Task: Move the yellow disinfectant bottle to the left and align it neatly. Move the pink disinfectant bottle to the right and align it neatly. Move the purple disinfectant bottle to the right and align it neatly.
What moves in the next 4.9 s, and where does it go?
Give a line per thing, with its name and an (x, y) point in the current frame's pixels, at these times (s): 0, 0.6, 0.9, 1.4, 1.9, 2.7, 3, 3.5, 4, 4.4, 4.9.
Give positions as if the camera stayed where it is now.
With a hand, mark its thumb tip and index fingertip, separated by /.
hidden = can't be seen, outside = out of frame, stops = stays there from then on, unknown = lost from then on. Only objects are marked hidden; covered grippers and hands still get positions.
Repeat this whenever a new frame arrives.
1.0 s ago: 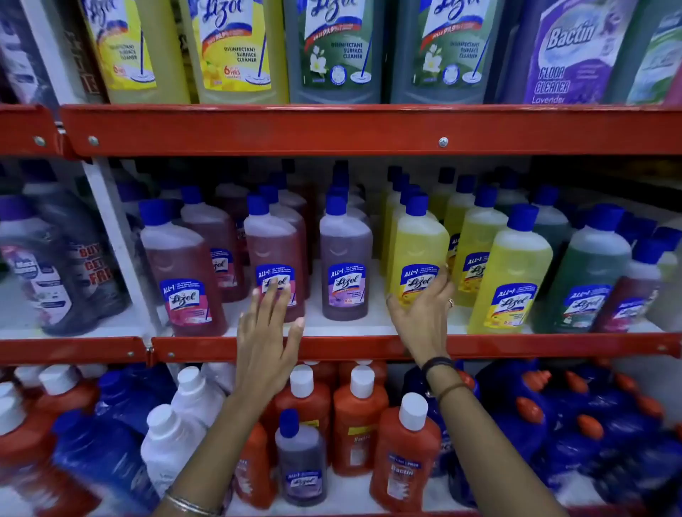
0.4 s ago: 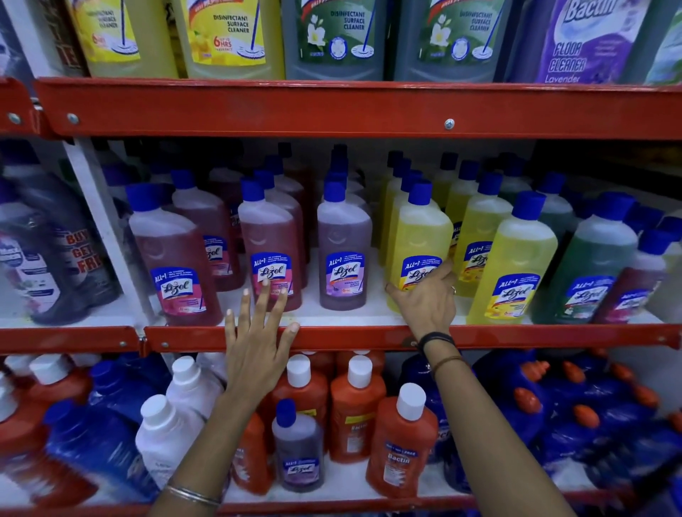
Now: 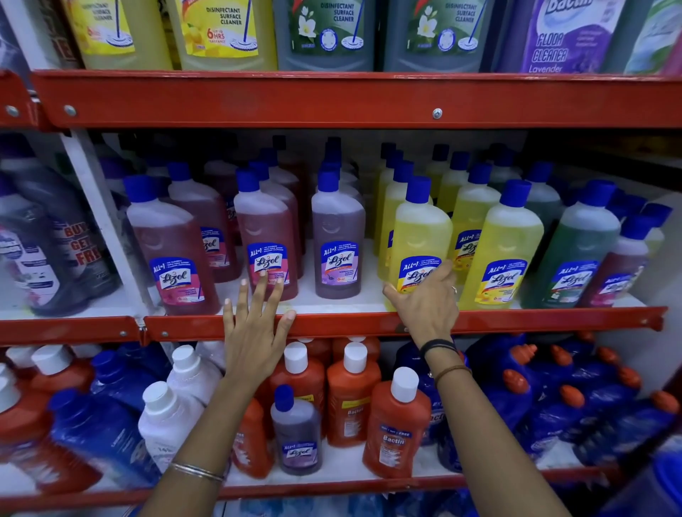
pink Lizol disinfectant bottle: (265, 239) (265, 239) (265, 239) (265, 239) (265, 239) (271, 232) (269, 239) (267, 248) (255, 251) stops
left hand: (290, 310)/(277, 284) (275, 319)/(264, 286) (274, 317)/(263, 285) (277, 318)/(265, 285) (274, 328)/(261, 290) (225, 348)/(218, 309) (222, 348)/(216, 307) (217, 351)/(214, 310) (205, 295)/(220, 272) (199, 291)/(234, 267) (265, 305)/(276, 288)
right hand: (385, 283)/(448, 260) (356, 284)/(405, 259) (305, 272)/(366, 246) (311, 273)/(364, 259) (308, 283)/(366, 270) (240, 277)/(297, 250) (239, 281)/(297, 254) (234, 297)/(297, 264) (286, 291)/(297, 275) (284, 292)/(288, 272) (360, 297)/(351, 278)

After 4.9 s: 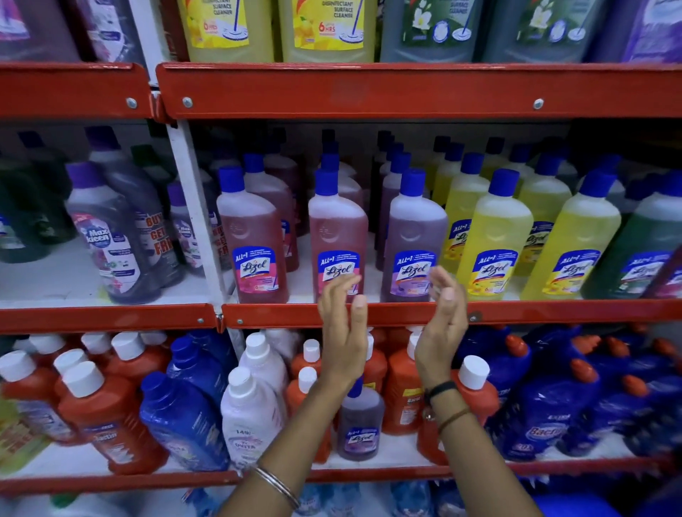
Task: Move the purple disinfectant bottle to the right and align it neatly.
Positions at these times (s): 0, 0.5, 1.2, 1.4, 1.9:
left hand: (359, 292)/(360, 276) (390, 274)/(381, 261) (460, 282)/(460, 266) (486, 273)/(466, 255) (489, 269)/(465, 252)
right hand: (451, 285)/(434, 267) (466, 273)/(438, 264) (554, 283)/(530, 262) (562, 271)/(519, 260) (570, 271)/(511, 262)

